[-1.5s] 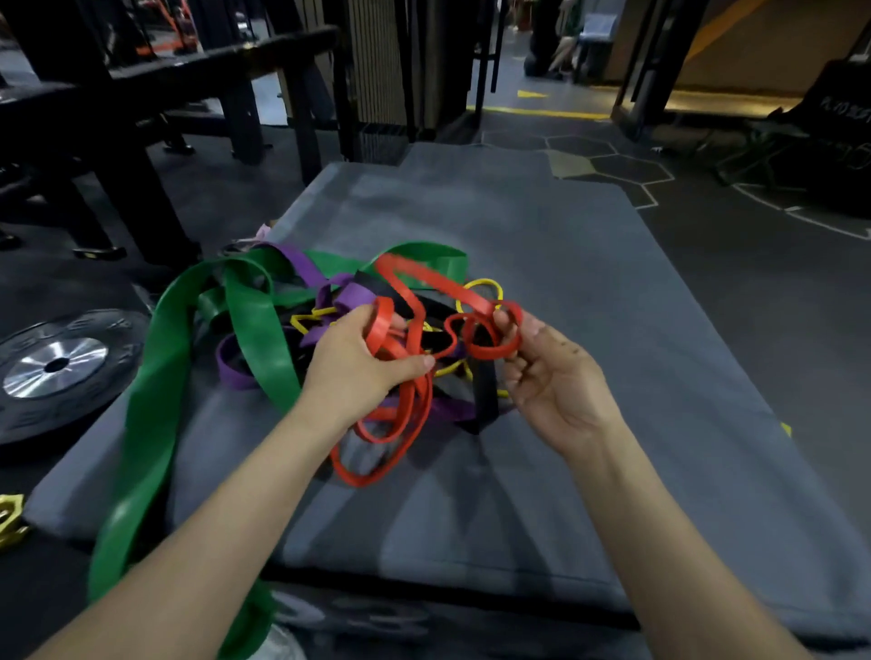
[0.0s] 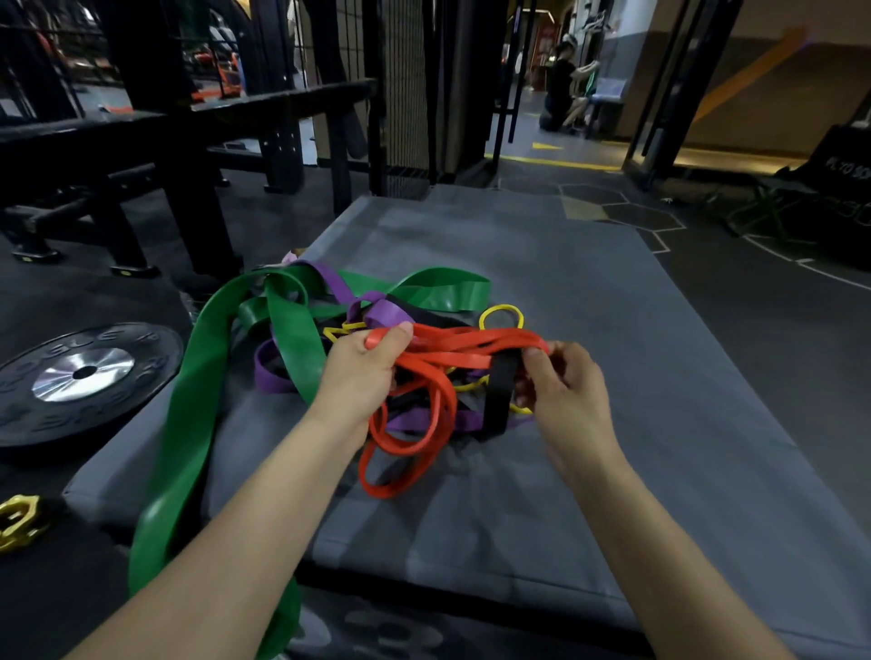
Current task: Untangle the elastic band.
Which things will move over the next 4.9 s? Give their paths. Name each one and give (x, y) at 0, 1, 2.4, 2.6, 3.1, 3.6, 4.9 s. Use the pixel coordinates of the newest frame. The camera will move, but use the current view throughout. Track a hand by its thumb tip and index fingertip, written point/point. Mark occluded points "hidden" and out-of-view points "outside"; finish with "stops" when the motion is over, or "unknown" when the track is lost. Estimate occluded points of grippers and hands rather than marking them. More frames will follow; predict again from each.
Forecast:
red elastic band: (429, 381) (429, 380) (438, 410) (441, 416) (430, 417) (443, 440) (596, 403)
black elastic band: (498, 392) (498, 392) (498, 392) (498, 392) (498, 392) (498, 392) (467, 402)
left hand: (409, 324)/(416, 347) (394, 342)/(396, 359) (434, 338)/(414, 343) (464, 348)/(442, 351) (422, 315)/(394, 366) (477, 341)/(430, 391) (556, 423)/(529, 388)
right hand: (529, 346)/(529, 356) (594, 329)/(579, 338) (472, 391)/(442, 381) (471, 388)/(443, 370) (456, 398)/(453, 355) (442, 419)/(453, 387) (661, 373)/(665, 377)

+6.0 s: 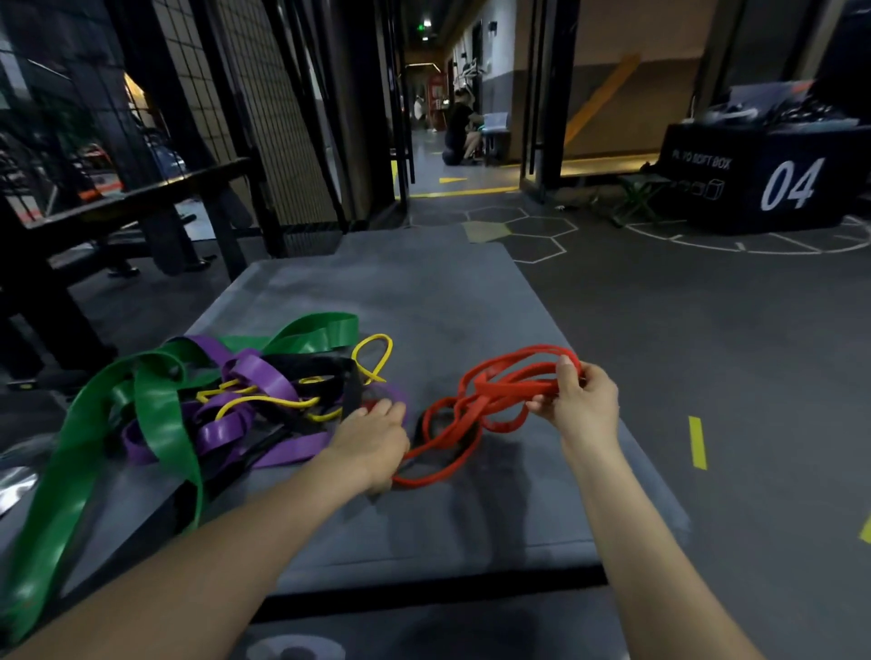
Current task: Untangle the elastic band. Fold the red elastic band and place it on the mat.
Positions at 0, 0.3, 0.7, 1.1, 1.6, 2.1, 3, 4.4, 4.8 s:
red elastic band: (483, 401) (480, 379) (466, 223) (459, 291) stops
green elastic band: (143, 401) (143, 401) (143, 401) (143, 401) (143, 401) (143, 401) (143, 401) (147, 440) (167, 459)
black elastic band: (327, 401) (345, 405) (345, 405) (345, 405) (345, 405) (356, 411) (334, 394) (331, 411) (327, 417)
left hand: (390, 473)/(397, 448) (436, 380)/(422, 380) (435, 200)/(434, 205) (445, 308)/(441, 287) (426, 312)/(422, 298) (292, 396)/(293, 376) (287, 455)/(303, 409) (218, 462)/(183, 421) (110, 491)/(135, 461)
right hand: (563, 355)/(553, 366) (542, 341)/(531, 356) (495, 211)/(492, 224) (483, 294)/(487, 289) (466, 307)/(461, 307) (347, 381)/(348, 394) (330, 443)/(317, 431) (317, 405)/(350, 381) (225, 456)/(221, 413)

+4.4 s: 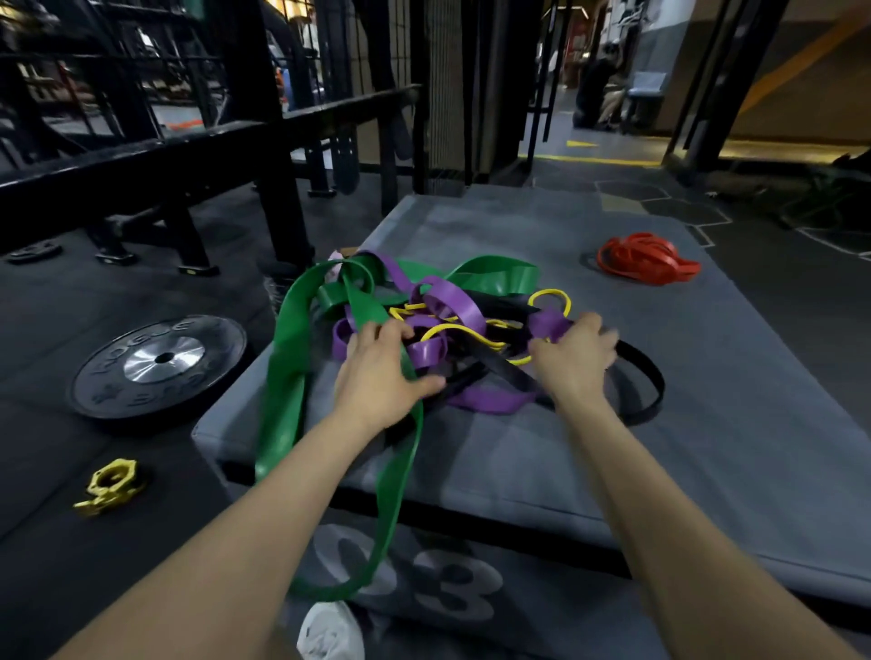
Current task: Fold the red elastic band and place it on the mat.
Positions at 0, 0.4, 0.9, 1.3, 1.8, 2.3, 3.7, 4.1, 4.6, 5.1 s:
green elastic band: (347, 340) (355, 362) (353, 365) (346, 339) (361, 364) (356, 362) (483, 39) (474, 101) (433, 195) (417, 288)
purple elastic band: (449, 327) (442, 324) (451, 323) (487, 322) (463, 333) (482, 333) (522, 240) (519, 273) (520, 301) (510, 341)
thin yellow elastic band: (483, 331) (483, 331) (483, 331) (490, 311) (460, 294) (494, 264) (608, 171) stops
black elastic band: (551, 357) (560, 361) (560, 361) (523, 366) (524, 379) (536, 365) (518, 375) stops
left hand: (440, 377)/(409, 331) (343, 378)/(360, 356) (374, 387)/(372, 342) (345, 353)/(389, 302) (407, 392)/(380, 364) (391, 330)/(361, 278) outside outside (417, 56)/(426, 78) (517, 181)/(463, 159)
right hand: (535, 346)/(564, 330) (441, 374)/(437, 331) (441, 372)/(433, 341) (583, 311)/(566, 307) (480, 318)/(481, 306) (431, 339)/(444, 313) (567, 163)/(553, 150) (536, 36)/(554, 71) (554, 87)/(555, 81) (503, 120)/(512, 101)

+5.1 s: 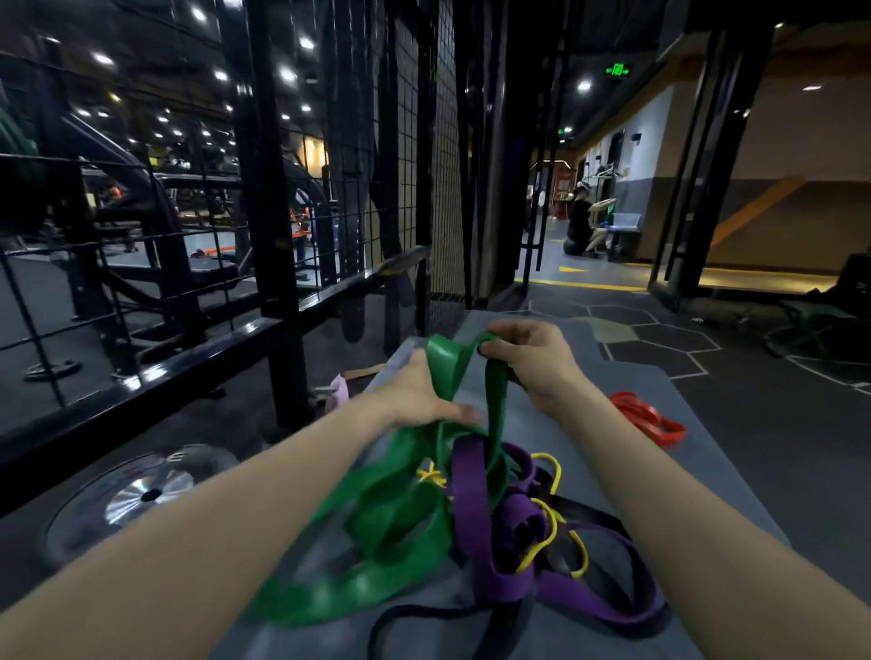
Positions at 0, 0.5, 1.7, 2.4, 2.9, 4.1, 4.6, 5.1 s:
green elastic band: (401, 490) (372, 488) (393, 529) (391, 504) (372, 449) (370, 554) (370, 513) (380, 513)
purple elastic band: (497, 531) (481, 536) (528, 502) (541, 515) (517, 496) (517, 530) (522, 541) (522, 530)
left hand: (491, 410)/(447, 373) (403, 370)/(381, 381) (439, 416)/(391, 377) (408, 401)/(403, 390) (380, 303)/(381, 294) (377, 528)/(374, 504) (395, 349)/(395, 344) (419, 358)/(422, 357)
right hand: (480, 348)/(486, 334) (424, 415)/(450, 448) (552, 353)/(543, 379) (572, 438)/(598, 465) (468, 350)/(486, 376) (513, 486)/(542, 488) (517, 428)/(557, 457) (511, 442)/(531, 456)

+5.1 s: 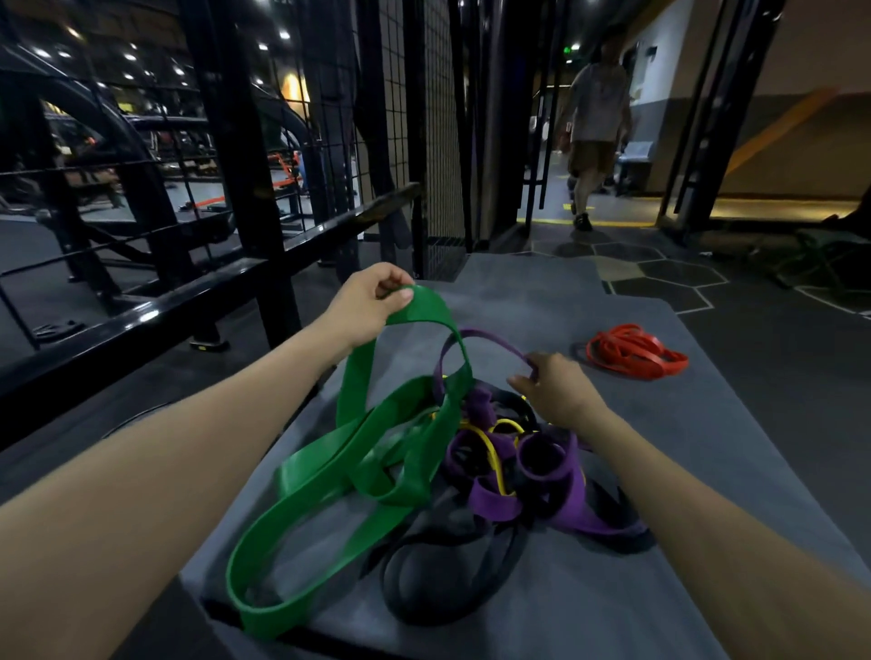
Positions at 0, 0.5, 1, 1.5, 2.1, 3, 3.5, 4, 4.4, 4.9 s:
green elastic band: (374, 442) (407, 425) (396, 445) (317, 453) (296, 469) (361, 444) (345, 460) (400, 502) stops
purple elastic band: (520, 456) (512, 438) (525, 445) (449, 442) (425, 446) (523, 441) (529, 461) (550, 469) (581, 488) (571, 495)
thin yellow elastic band: (490, 442) (490, 442) (490, 442) (490, 442) (472, 418) (536, 415) (536, 431) (566, 454) (574, 464) (576, 436)
black elastic band: (490, 531) (490, 531) (490, 531) (490, 531) (497, 512) (558, 498) (563, 510) (567, 518) (573, 533) (586, 545)
left hand: (410, 290)/(413, 288) (401, 329)/(401, 320) (437, 423)/(414, 384) (333, 369)/(293, 360) (314, 384)/(271, 369) (480, 509)/(458, 435) (421, 465)/(416, 420) (513, 471)/(489, 451) (522, 487)/(527, 467) (527, 393)/(525, 394)
right hand: (509, 373)/(529, 386) (514, 377)/(528, 385) (527, 357)/(520, 391) (481, 419)/(486, 421) (485, 462)/(486, 432) (588, 415)/(594, 404) (610, 438)/(608, 421) (574, 496)/(598, 424) (570, 497)/(584, 442) (583, 450)/(577, 433)

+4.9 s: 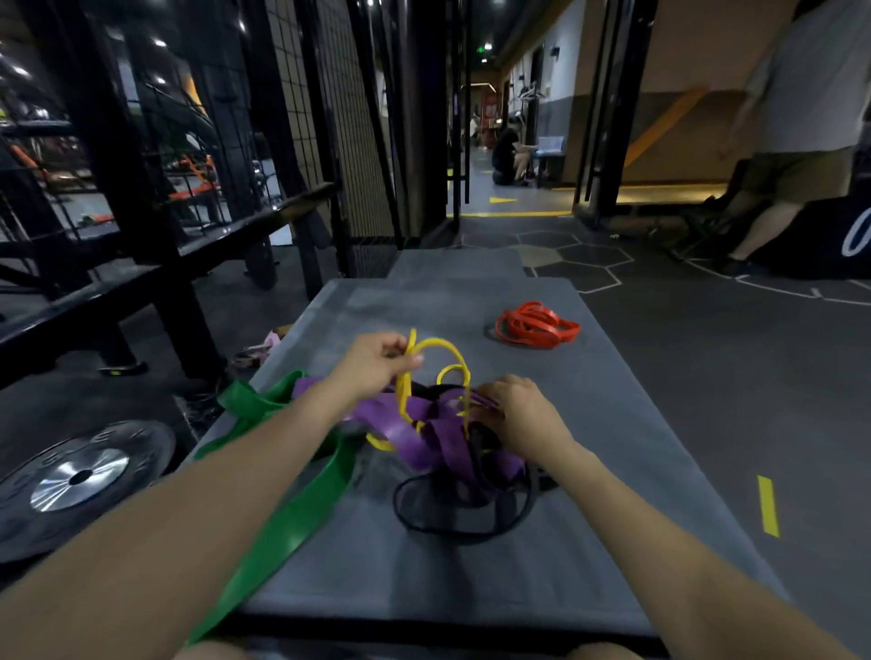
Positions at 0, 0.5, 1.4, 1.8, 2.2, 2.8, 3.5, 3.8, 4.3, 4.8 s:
purple elastic band: (435, 435) (424, 441) (424, 441) (424, 441) (424, 441) (424, 441) (484, 453) (472, 471) (399, 483) (371, 485)
thin yellow elastic band: (422, 381) (439, 300) (433, 273) (373, 337) (337, 402) (424, 458) (522, 450) (508, 471) (449, 463) (421, 460)
black elastic band: (470, 483) (472, 472) (472, 472) (472, 472) (472, 472) (472, 472) (489, 486) (478, 495) (439, 495) (421, 498)
left hand: (419, 364)/(415, 364) (445, 213)/(454, 216) (442, 310)/(429, 287) (378, 301)/(386, 315) (351, 361)/(332, 376) (423, 453)/(399, 467) (479, 419)/(474, 410) (439, 429)/(438, 424) (364, 401)/(363, 420) (340, 400)/(337, 417)
right hand: (473, 407)/(470, 395) (426, 337)/(441, 312) (461, 234)/(465, 235) (475, 375)/(483, 357) (474, 406)/(480, 418) (534, 421)/(535, 426) (569, 436)/(568, 444) (520, 439)/(535, 447) (530, 443)/(528, 458) (496, 421)/(496, 437)

